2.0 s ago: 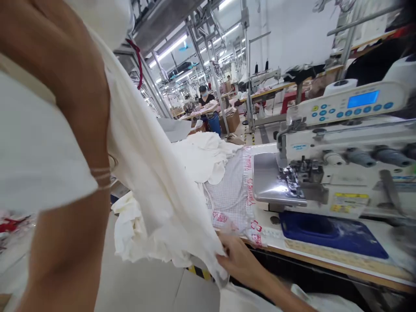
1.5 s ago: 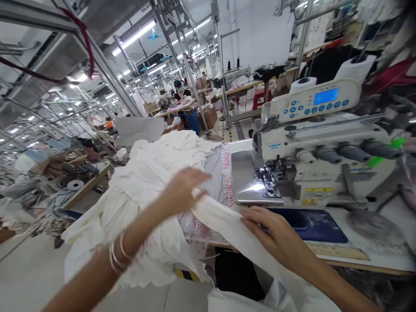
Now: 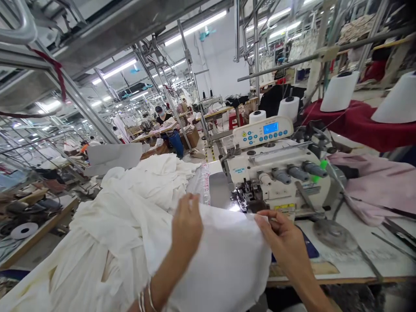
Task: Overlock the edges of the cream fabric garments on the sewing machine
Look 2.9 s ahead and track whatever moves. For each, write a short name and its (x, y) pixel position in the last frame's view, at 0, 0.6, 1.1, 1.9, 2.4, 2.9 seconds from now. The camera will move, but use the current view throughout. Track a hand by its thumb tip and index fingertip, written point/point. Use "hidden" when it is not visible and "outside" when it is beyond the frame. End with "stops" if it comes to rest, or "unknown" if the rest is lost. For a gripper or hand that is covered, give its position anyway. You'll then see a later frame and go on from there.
cream fabric garment: (188, 251) (187, 238) (177, 250) (138, 235) (163, 279) (195, 256)
left hand: (195, 208)/(203, 205) (236, 232)/(234, 214) (216, 234)/(217, 226) unknown
right hand: (256, 213)/(258, 216) (246, 243)/(246, 242) (224, 271)/(223, 281) (165, 232)/(171, 232) (223, 250)/(218, 276) (285, 270)/(270, 262)

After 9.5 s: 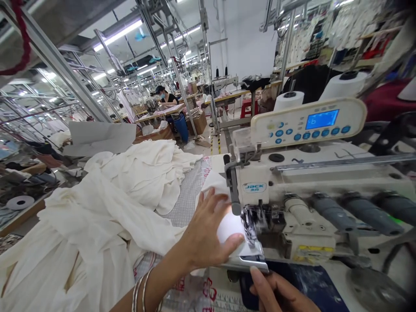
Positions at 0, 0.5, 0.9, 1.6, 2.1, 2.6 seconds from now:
cream fabric garment: (169, 232) (152, 230) (107, 245) hidden outside outside
left hand: (238, 236)/(238, 204) (238, 198)/(239, 184) (175, 202)/(179, 195) (176, 294)/(179, 302) (77, 213)/(87, 216) (147, 224)/(154, 226)

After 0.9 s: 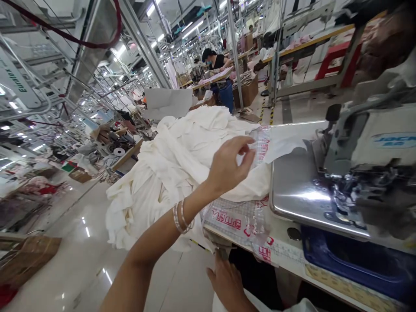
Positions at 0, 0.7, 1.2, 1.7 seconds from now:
cream fabric garment: (195, 173) (272, 281) (270, 225) (261, 234)
left hand: (253, 150)/(259, 145) (287, 204)/(282, 213) (204, 131)/(204, 137) (223, 166)/(227, 170)
right hand: (213, 263)/(213, 252) (340, 259)/(364, 282) unknown

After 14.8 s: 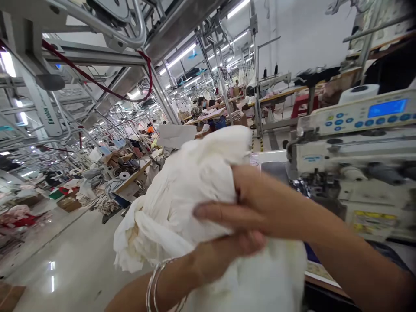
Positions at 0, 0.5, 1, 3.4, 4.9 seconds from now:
cream fabric garment: (208, 191) (136, 163) (207, 211) (211, 211) (221, 217)
right hand: (212, 203)/(219, 202) outside/(228, 301) unknown

